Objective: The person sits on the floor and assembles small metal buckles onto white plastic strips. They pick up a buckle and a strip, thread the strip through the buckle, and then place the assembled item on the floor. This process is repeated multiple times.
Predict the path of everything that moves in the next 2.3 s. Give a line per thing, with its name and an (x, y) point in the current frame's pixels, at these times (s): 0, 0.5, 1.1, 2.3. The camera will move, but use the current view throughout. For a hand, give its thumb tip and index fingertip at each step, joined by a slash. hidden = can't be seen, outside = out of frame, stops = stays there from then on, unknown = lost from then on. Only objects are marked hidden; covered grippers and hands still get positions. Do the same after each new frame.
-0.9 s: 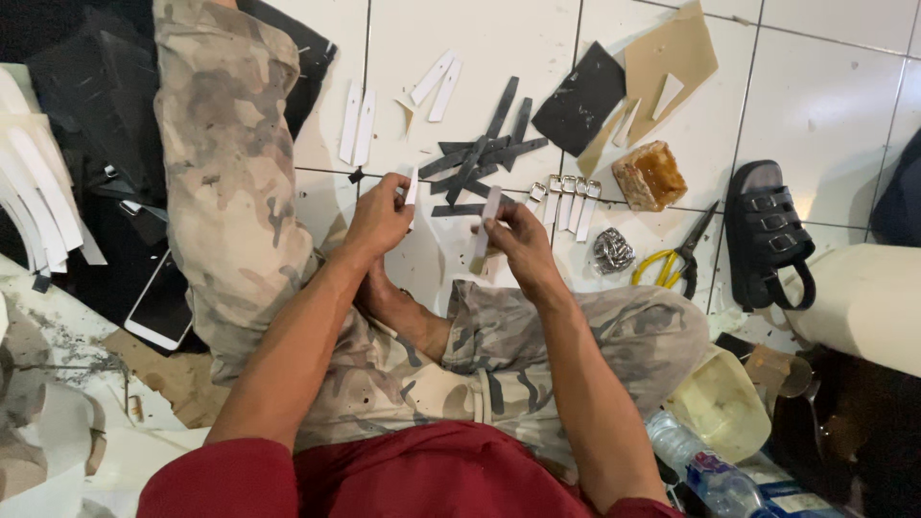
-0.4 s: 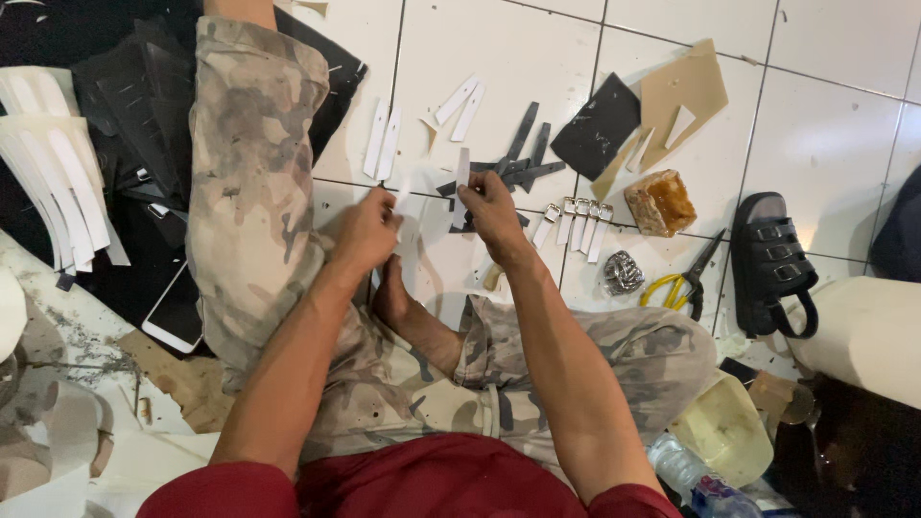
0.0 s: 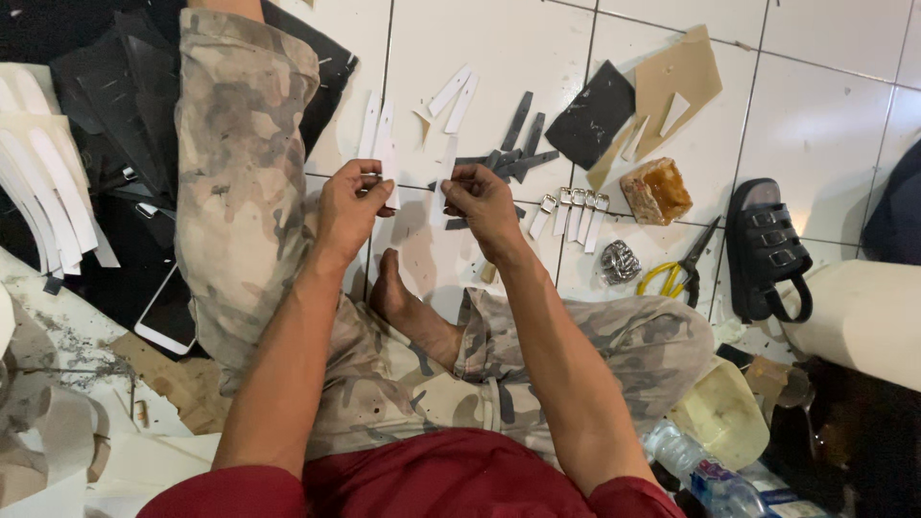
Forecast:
white plastic strip: (390, 176) (403, 185) (380, 147) (389, 136)
white plastic strip: (445, 180) (427, 197) (461, 237) (490, 245)
left hand: (388, 183)/(384, 170) (400, 199)/(400, 183) (374, 159)/(370, 152) (380, 144)/(377, 137)
right hand: (444, 185)/(451, 174) (430, 200)/(439, 184) (463, 250)/(470, 231) (489, 256)/(497, 241)

